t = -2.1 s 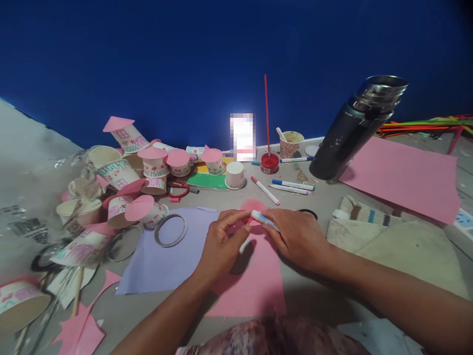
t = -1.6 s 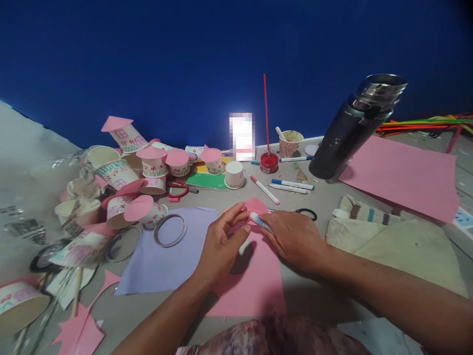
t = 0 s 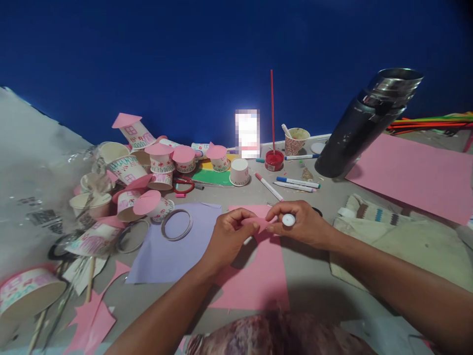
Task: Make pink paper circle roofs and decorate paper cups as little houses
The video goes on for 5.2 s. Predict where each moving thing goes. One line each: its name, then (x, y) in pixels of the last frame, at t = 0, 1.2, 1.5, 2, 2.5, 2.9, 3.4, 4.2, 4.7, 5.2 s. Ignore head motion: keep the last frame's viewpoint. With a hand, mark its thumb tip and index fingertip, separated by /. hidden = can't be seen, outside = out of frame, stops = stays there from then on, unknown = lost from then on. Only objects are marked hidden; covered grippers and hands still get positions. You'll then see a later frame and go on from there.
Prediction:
pink paper circle roof: (259, 226) (262, 231) (262, 232) (262, 224) (262, 232) (263, 222) (264, 227) (263, 222) (254, 217) (256, 222)
white and blue glue stick: (288, 221) (288, 219) (287, 222) (292, 208) (294, 210) (293, 212) (293, 216) (294, 201) (292, 186) (300, 156)
left hand: (261, 224)/(258, 227) (262, 217)/(261, 233) (263, 225)/(260, 235) (262, 217)/(263, 219) (254, 210)/(256, 223) (261, 220)/(254, 231) (266, 223)/(263, 231) (261, 217)/(258, 221) (253, 209)/(250, 206) (256, 213)/(256, 209)
right hand: (266, 229)/(268, 226) (269, 234)/(275, 235) (266, 236)/(271, 235) (270, 220)/(274, 222) (271, 223)/(276, 226) (267, 226)/(273, 226) (266, 228)/(272, 232) (273, 205)/(275, 213) (279, 189)/(282, 199) (290, 165)/(294, 162)

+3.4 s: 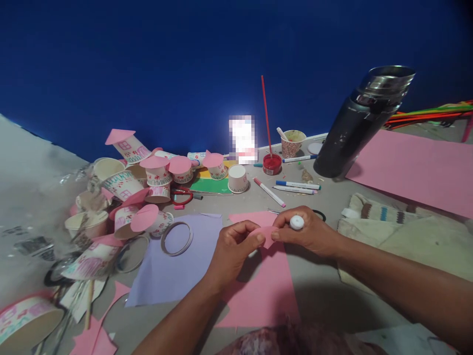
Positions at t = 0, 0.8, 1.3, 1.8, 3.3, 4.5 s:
pink paper circle roof: (267, 237) (265, 231) (255, 226) (258, 231) (271, 208) (261, 228)
white and blue glue stick: (296, 223) (296, 207) (292, 191) (298, 159) (291, 166) (291, 166)
left hand: (268, 233)/(266, 242) (263, 227)/(260, 231) (254, 218)/(250, 215) (257, 222)/(257, 218) (190, 246)/(193, 251) (237, 184)/(232, 171)
right hand: (268, 238)/(276, 241) (274, 214)/(277, 221) (279, 196)/(283, 205) (289, 168)/(292, 165) (278, 215)/(283, 218) (274, 230)/(268, 226)

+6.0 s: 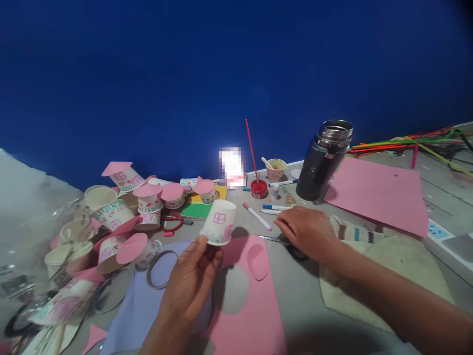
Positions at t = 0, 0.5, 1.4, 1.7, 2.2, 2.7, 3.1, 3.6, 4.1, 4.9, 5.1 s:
white and blue glue stick: (276, 191) (276, 191) (251, 213) (250, 229) (253, 227) (251, 234) (247, 241) (248, 251) (248, 245) (243, 217) (239, 221)
white paper cup with drawn window and grass: (219, 223) (214, 226) (214, 234) (218, 242) (218, 249) (215, 245) (218, 249) (217, 248) (221, 251) (218, 250) (220, 259)
left hand: (212, 233)/(211, 233) (200, 233)/(204, 230) (200, 232)/(205, 245) (204, 236)/(207, 252) (204, 239)/(205, 257) (203, 237)/(205, 241) (205, 238)/(210, 250) (205, 239)/(211, 251) (210, 238)/(213, 245) (205, 239)/(208, 256) (208, 240)/(210, 242)
right hand: (276, 223)/(281, 227) (281, 217)/(282, 222) (254, 219)/(246, 210) (250, 231)/(245, 228) (252, 228)/(249, 229) (250, 235)/(248, 237) (243, 241)/(240, 239) (244, 252)/(242, 253) (246, 248)/(240, 247) (248, 218)/(243, 218) (244, 222)/(241, 220)

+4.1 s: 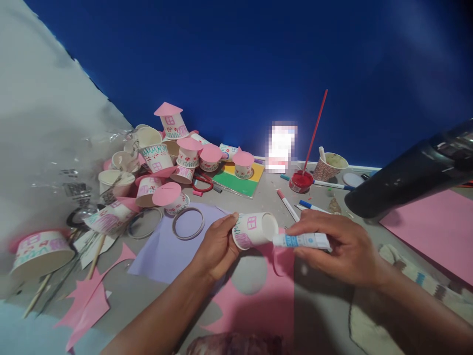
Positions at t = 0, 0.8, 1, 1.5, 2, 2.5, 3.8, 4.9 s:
white and blue glue stick: (302, 241) (297, 204) (286, 207) (256, 234) (256, 237) (260, 234) (290, 236) (296, 247)
white paper cup with drawn window and grass: (255, 230) (253, 228) (256, 239) (256, 284) (256, 285) (263, 281) (247, 229) (251, 232)
left hand: (244, 212)/(244, 220) (240, 211)/(238, 229) (245, 214)/(242, 216) (267, 240)/(265, 227) (268, 244)/(266, 233) (266, 235)/(264, 225) (241, 213)/(233, 205) (247, 218)/(237, 209)
right hand: (293, 241)/(287, 238) (305, 209)/(289, 206) (295, 212)/(283, 206) (266, 245)/(271, 234) (268, 242)/(273, 247) (268, 237)/(271, 241) (294, 235)/(295, 235) (298, 243)/(294, 240)

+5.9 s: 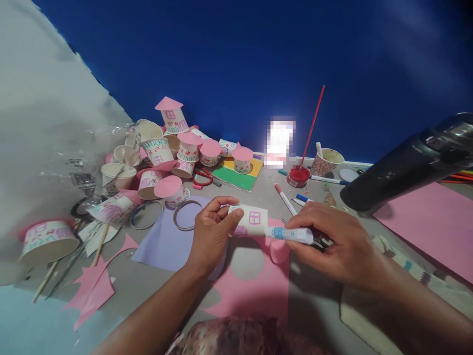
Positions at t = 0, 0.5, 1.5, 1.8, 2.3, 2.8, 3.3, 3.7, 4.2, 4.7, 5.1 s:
white and blue glue stick: (290, 235) (291, 235) (295, 248) (300, 236) (297, 234) (286, 232) (293, 243) (296, 230) (342, 164) (328, 176) (321, 181)
white paper cup with drawn window and grass: (250, 221) (248, 222) (259, 255) (257, 250) (250, 229) (253, 230) (254, 231) (255, 229) (253, 221) (253, 216) (250, 220)
left hand: (247, 209)/(237, 203) (241, 206)/(236, 206) (266, 230)/(258, 223) (260, 224)/(252, 217) (248, 209)/(240, 210) (251, 211)/(240, 209) (249, 210)/(240, 211) (249, 210)/(240, 212) (236, 204)/(237, 201) (233, 209)/(237, 198) (237, 209)/(242, 203)
right hand: (292, 236)/(286, 235) (296, 237)/(287, 234) (296, 248)/(289, 243) (300, 236)/(297, 236) (296, 235)/(293, 235) (287, 232)/(285, 228) (288, 246)/(288, 239) (293, 233)/(293, 235) (347, 167)/(329, 167) (319, 181)/(323, 181) (316, 188)/(321, 190)

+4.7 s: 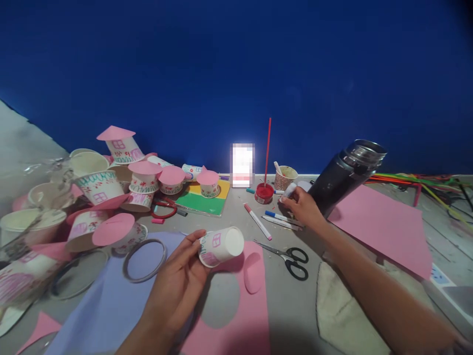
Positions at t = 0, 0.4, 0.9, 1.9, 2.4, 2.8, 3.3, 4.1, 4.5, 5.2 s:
pink paper circle roof: (253, 273) (253, 273) (253, 273) (249, 238) (237, 248) (234, 252) (240, 261) (244, 276) (215, 253) (197, 254)
white and blue glue stick: (288, 191) (284, 196) (272, 208) stops
white paper cup with drawn window and grass: (222, 247) (221, 252) (214, 256) (215, 257) (222, 265) (219, 267) (224, 280) (229, 289) (223, 274) (223, 267)
left hand: (200, 243)/(203, 230) (206, 241)/(211, 233) (198, 238)/(204, 233) (196, 237)/(204, 236) (207, 240)/(215, 243) (204, 241)/(213, 245) (214, 243)/(230, 245) (220, 242)/(242, 248) (207, 235)/(216, 241) (214, 235)/(225, 237)
right hand: (282, 197)/(286, 196) (282, 204)/(286, 204) (284, 206)/(286, 211) (258, 230)/(260, 234) (254, 253)/(253, 256) (248, 267)/(247, 231) (249, 295)/(230, 231) (243, 312)/(220, 258) (239, 285)/(230, 241) (241, 266)/(243, 278)

